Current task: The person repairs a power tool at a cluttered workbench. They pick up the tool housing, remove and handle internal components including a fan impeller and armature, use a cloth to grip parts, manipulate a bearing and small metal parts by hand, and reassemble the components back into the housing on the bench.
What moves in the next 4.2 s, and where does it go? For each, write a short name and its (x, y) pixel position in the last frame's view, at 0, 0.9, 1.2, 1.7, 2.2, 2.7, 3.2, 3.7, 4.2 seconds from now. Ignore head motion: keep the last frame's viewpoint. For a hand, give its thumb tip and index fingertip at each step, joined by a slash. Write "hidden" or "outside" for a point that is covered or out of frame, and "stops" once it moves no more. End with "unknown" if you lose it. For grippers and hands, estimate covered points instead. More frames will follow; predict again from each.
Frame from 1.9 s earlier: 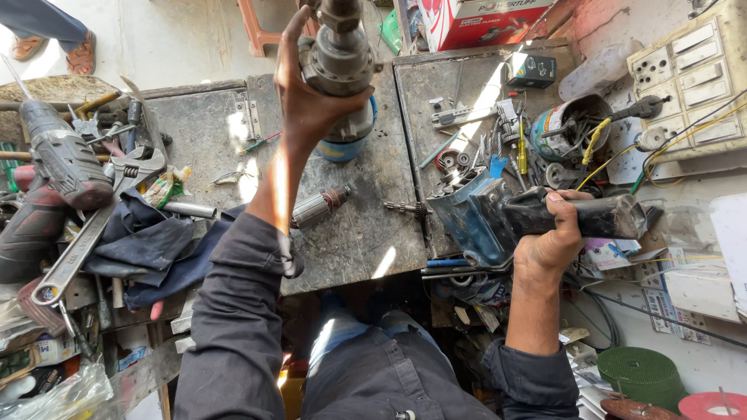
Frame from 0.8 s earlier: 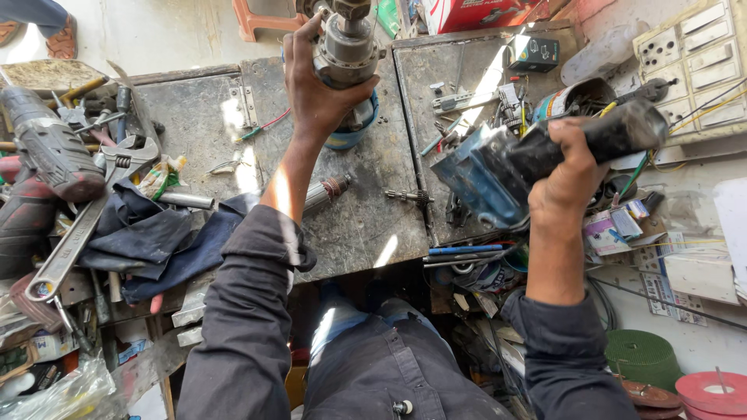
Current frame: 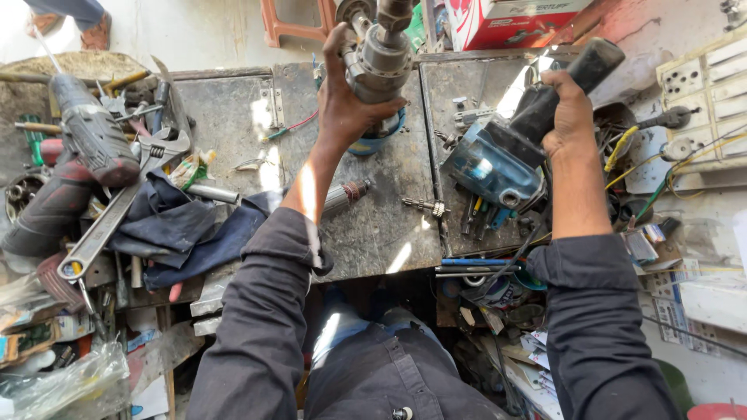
grey metal gearbox head with side handle: (379, 66) (367, 72) (371, 73) (372, 74) (360, 81) (463, 6) outside (544, 1) (540, 5)
bright blue plastic tub: (376, 136) (376, 136) (376, 136) (376, 136) (374, 129) (483, 67) (579, 47) (573, 40) (546, 52)
left hand: (404, 103)/(345, 28) (395, 106)/(342, 39) (394, 107)/(341, 43) (397, 107)/(344, 40) (386, 112)/(338, 41) (506, 43)/outside (600, 26)/outside (595, 16)/outside (576, 26)/outside
right hand: (546, 69)/(546, 72) (517, 96)/(547, 89) (514, 96)/(539, 103) (495, 93)/(542, 71) (354, 149)/(393, 82) (453, 91)/outside (548, 69)/outside (557, 64)/outside (540, 74)/(549, 9)

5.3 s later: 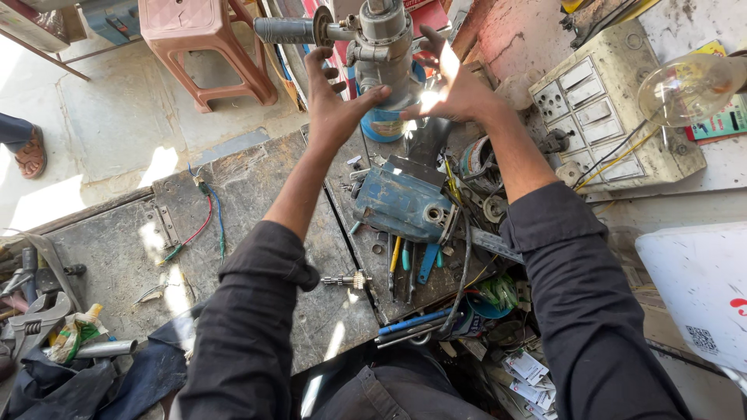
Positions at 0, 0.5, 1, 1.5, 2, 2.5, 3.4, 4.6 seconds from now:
blue motor housing with black handle: (405, 201) (405, 201) (405, 201) (406, 206) (405, 238) (312, 329) (246, 338) outside
large armature with fan and bearing: hidden hidden hidden (347, 185) (338, 221) (243, 320) (207, 358) outside
left hand: (390, 87)/(325, 42) (247, 242)/(203, 218) (291, 291)/(281, 272) (368, 186)/(365, 201) (362, 230)/(353, 216) (263, 353)/(254, 302) outside/(119, 386) outside
right hand: (401, 120)/(420, 20) (427, 193)/(449, 135) (426, 260)/(464, 212) (440, 256)/(466, 211) (432, 287)/(459, 266) (336, 376)/(363, 346) (261, 364)/(258, 333) outside

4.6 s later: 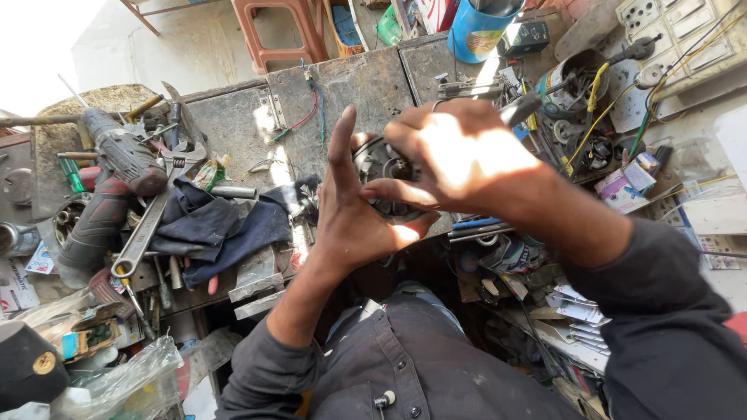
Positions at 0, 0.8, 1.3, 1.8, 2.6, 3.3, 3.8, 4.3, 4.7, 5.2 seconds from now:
blue motor housing with black handle: (383, 175) (407, 193) (417, 183) (397, 145) (435, 122) (461, 126) (460, 128) (459, 126) (457, 120) (457, 120)
large armature with fan and bearing: (390, 175) (426, 190) (540, 117) (608, 202) (579, 245) (623, 254) (604, 230) (554, 201) (457, 195) (342, 222)
left hand: (432, 219)/(343, 116) (454, 236)/(379, 129) (437, 229)/(376, 105) (413, 176)/(348, 94) (417, 85)/(378, 65) (435, 89)/(411, 104) (436, 89)/(414, 112) (439, 100)/(392, 99) (476, 214)/(463, 180) (361, 215)/(358, 212)
right hand: (378, 196)/(407, 140) (425, 215)/(429, 172) (557, 131)/(567, 77) (660, 219)/(681, 192) (597, 255)/(617, 241) (641, 268)/(665, 256) (614, 246)/(641, 232) (565, 212)/(584, 193) (450, 198)/(460, 172) (395, 197)/(393, 181)

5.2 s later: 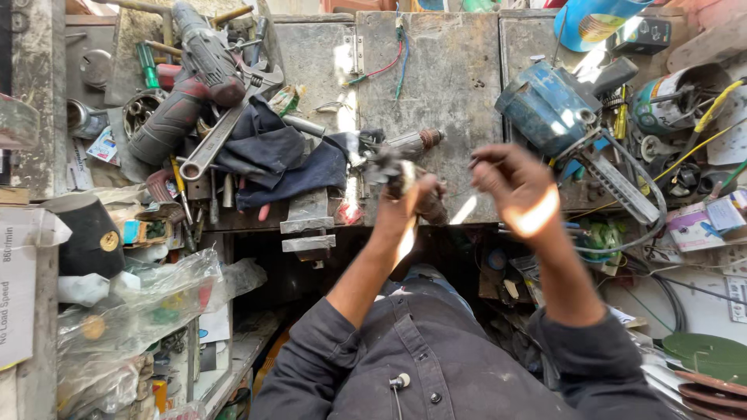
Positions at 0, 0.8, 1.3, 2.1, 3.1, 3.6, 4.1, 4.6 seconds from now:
large armature with fan and bearing: (406, 184) (383, 200) (390, 204) (398, 204) (407, 196) (395, 193) (379, 209) (373, 204)
navy blue cloth strip: (306, 177) (306, 177) (306, 177) (306, 177) (306, 177) (306, 177) (306, 177) (288, 180)
left hand: (429, 182)/(424, 179) (368, 178)/(391, 185) (361, 181)/(400, 196) (374, 183)/(404, 201) (391, 179)/(434, 190) (398, 216)/(388, 186) (398, 210)/(388, 198) (388, 211)/(380, 192)
right hand: (475, 171)/(476, 154) (423, 237)/(436, 215) (412, 239)/(427, 215) (404, 235)/(427, 213) (420, 209)/(429, 190) (405, 207)/(413, 186) (333, 174)/(326, 163) (310, 163)/(315, 160)

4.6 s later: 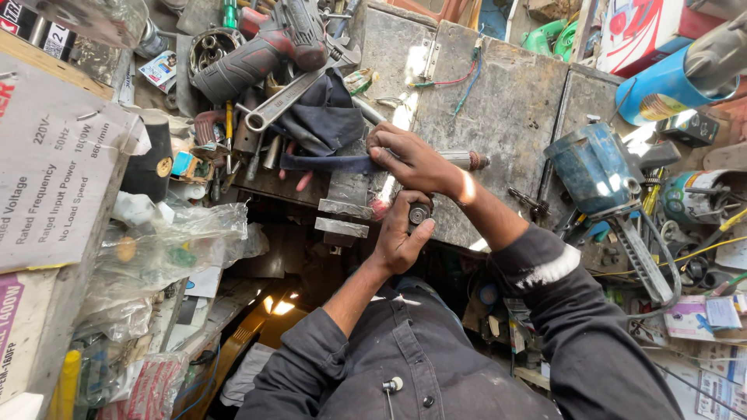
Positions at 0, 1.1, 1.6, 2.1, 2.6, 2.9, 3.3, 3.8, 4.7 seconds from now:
large armature with fan and bearing: (417, 212) (411, 188) (405, 180) (407, 184) (407, 176) (412, 186) (410, 183) (417, 196) (420, 201)
navy blue cloth strip: (338, 163) (354, 162) (352, 161) (350, 165) (352, 152) (354, 165) (351, 161) (365, 157) (365, 165)
left hand: (430, 224)/(426, 203) (430, 188)/(427, 186) (424, 168)/(422, 177) (430, 175)/(424, 163) (430, 176)/(406, 151) (435, 178)/(415, 147) (435, 177)/(425, 160) (444, 197)/(424, 173) (441, 205)/(421, 181)
right hand: (373, 154)/(376, 153) (404, 162)/(404, 160) (406, 170)/(394, 159) (400, 177)/(401, 166) (404, 159)/(409, 154) (407, 172)/(398, 161) (403, 167)/(403, 157) (429, 140)/(428, 130) (425, 211)/(425, 189)

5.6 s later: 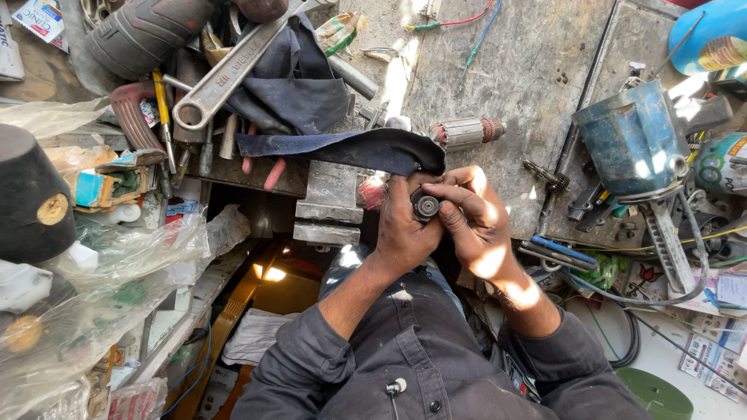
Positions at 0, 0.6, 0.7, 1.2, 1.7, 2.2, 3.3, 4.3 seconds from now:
right hand: (439, 207)/(430, 189) (441, 216)/(430, 192) (440, 216)/(429, 191) (440, 217)/(428, 200) (434, 210)/(435, 206) (432, 219)/(433, 195) (427, 231)/(444, 197) (419, 221)/(436, 196)

